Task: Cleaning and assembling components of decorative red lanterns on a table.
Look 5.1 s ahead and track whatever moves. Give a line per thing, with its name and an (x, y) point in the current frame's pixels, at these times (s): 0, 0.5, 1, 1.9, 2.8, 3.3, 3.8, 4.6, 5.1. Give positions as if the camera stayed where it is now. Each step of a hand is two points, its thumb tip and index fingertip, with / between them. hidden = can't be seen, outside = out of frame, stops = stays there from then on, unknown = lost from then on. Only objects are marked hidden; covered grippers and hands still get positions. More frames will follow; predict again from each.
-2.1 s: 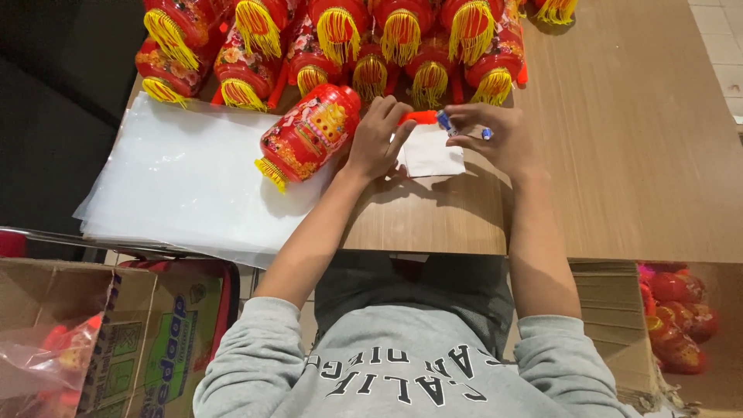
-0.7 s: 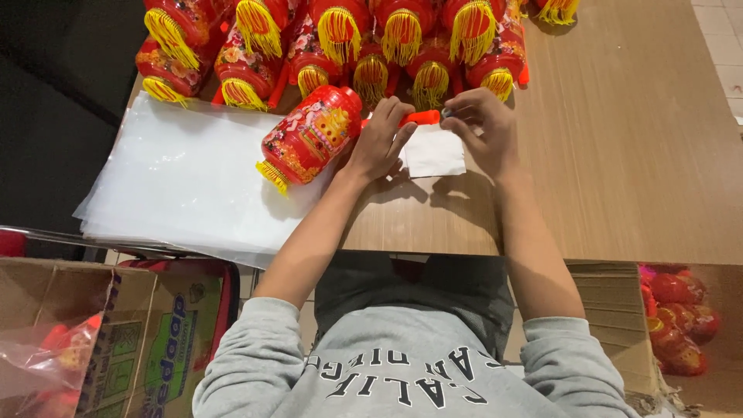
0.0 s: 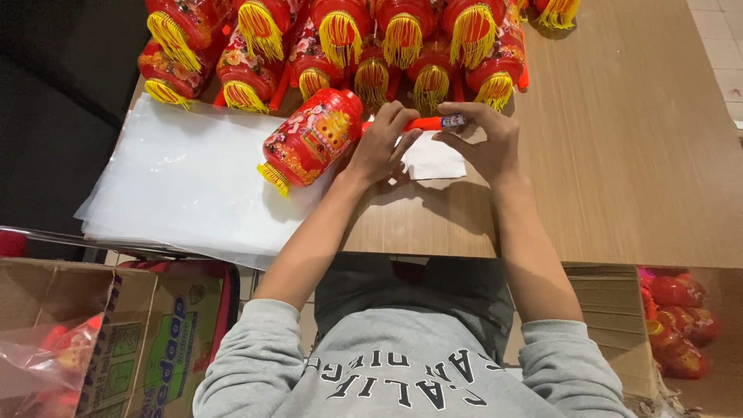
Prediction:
red plastic handle tube: (421, 124) (463, 126) (456, 122) (442, 115) (448, 120) (444, 124) (446, 125) (446, 120) (440, 123)
red handle cap with stick: hidden (383, 173) (384, 169) (414, 112) (416, 113) (417, 115) (415, 114) (413, 117) (406, 121)
blue AA battery: (453, 121) (466, 101) (453, 100) (432, 100) (435, 108) (429, 114) (432, 115) (435, 108) (429, 112)
left hand: (420, 133)/(416, 119) (414, 129)/(410, 127) (391, 113)/(390, 113) (411, 118)/(412, 103) (410, 118)/(413, 102) (408, 126)/(415, 105) (412, 124)/(411, 104) (419, 126)/(423, 104) (418, 126)/(411, 110)
right hand: (436, 135)/(447, 106) (466, 112)/(478, 84) (381, 178)/(387, 157) (434, 118)/(444, 87) (428, 120)/(442, 102) (423, 123)/(438, 108) (424, 122)/(436, 109) (428, 118)/(438, 112) (423, 123)/(430, 116)

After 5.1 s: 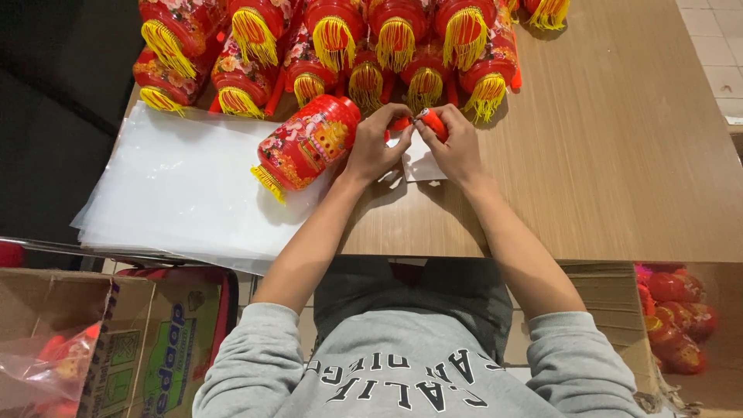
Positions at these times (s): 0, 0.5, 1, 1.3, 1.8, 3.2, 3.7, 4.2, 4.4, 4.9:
red plastic handle tube: (434, 124) (435, 121) (435, 121) (435, 122) (435, 122) (436, 123) (439, 121) (449, 116) (448, 119) (444, 124)
blue AA battery: (424, 114) (425, 110) (426, 110) (426, 110) (426, 110) (426, 111) (430, 110) (435, 102) (431, 107) (429, 116)
left hand: (413, 127)/(406, 112) (410, 130)/(407, 113) (412, 126)/(412, 109) (410, 125)/(411, 108) (407, 129)/(409, 108) (418, 135)/(408, 108) (415, 132)/(411, 109) (412, 125)/(411, 104) (411, 123)/(412, 104) (414, 126)/(420, 106)
right hand: (418, 124)/(424, 117) (421, 121)/(426, 115) (419, 122)/(425, 117) (419, 122)/(426, 117) (418, 122)/(425, 118) (419, 126)/(417, 119) (423, 125)/(423, 119) (433, 118)/(437, 93) (434, 121)/(443, 99) (423, 131)/(432, 113)

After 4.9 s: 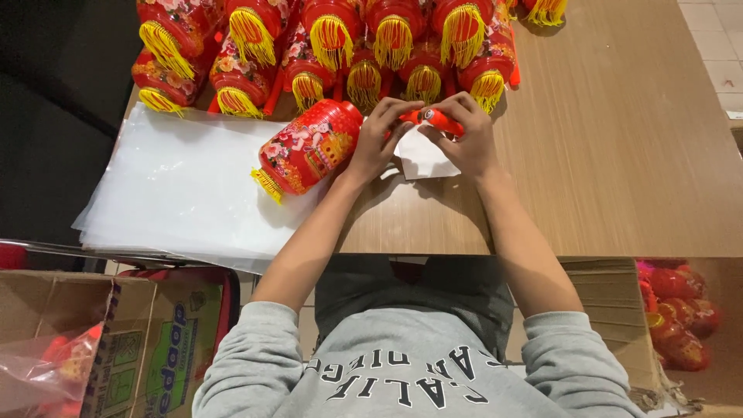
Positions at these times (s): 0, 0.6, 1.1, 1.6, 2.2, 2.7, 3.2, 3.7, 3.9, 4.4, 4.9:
left hand: (413, 124)/(419, 104) (412, 123)/(413, 107) (413, 125)/(412, 108) (421, 131)/(415, 110) (415, 124)/(412, 110) (416, 123)/(415, 108) (410, 121)/(411, 108) (414, 122)/(412, 108) (415, 123)/(412, 109) (416, 125)/(415, 112) (420, 136)/(421, 124)

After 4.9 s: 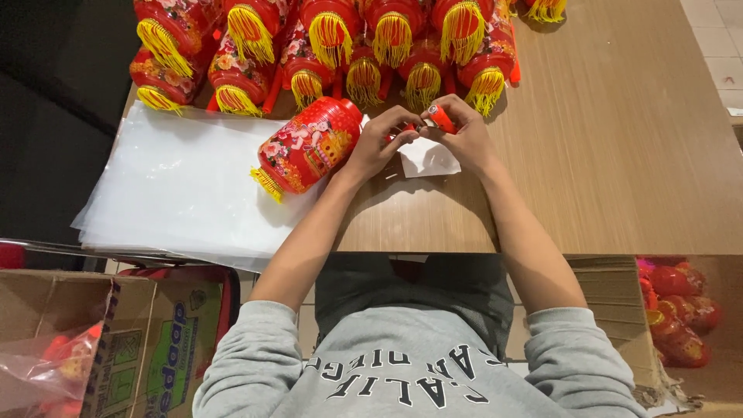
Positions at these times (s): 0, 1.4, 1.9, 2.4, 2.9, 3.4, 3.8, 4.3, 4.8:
left hand: (418, 134)/(420, 122) (418, 140)/(417, 117) (419, 140)/(423, 121) (418, 136)/(425, 117) (412, 126)/(416, 111) stops
right hand: (421, 132)/(427, 117) (430, 131)/(433, 120) (431, 131)/(436, 122) (431, 130)/(441, 117) (433, 119)/(440, 101) (427, 133)/(433, 109) (425, 137)/(428, 117) (422, 134)/(420, 114) (424, 135)/(430, 113)

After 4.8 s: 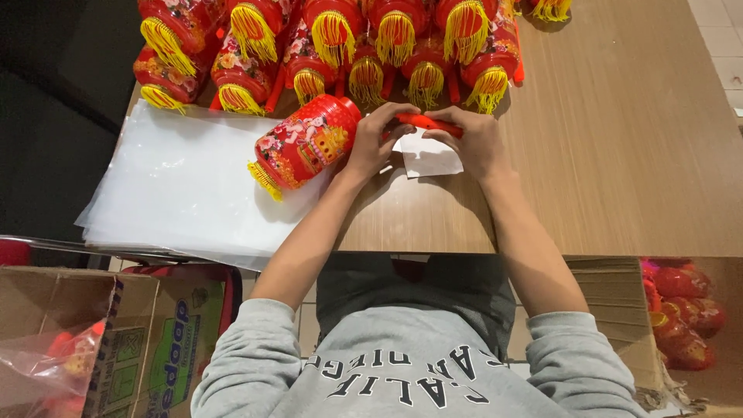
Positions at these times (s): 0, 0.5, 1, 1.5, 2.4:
right hand: (427, 135)/(433, 112) (425, 132)/(433, 113) (426, 133)/(434, 113) (431, 122)/(433, 119) (431, 126)/(431, 132)

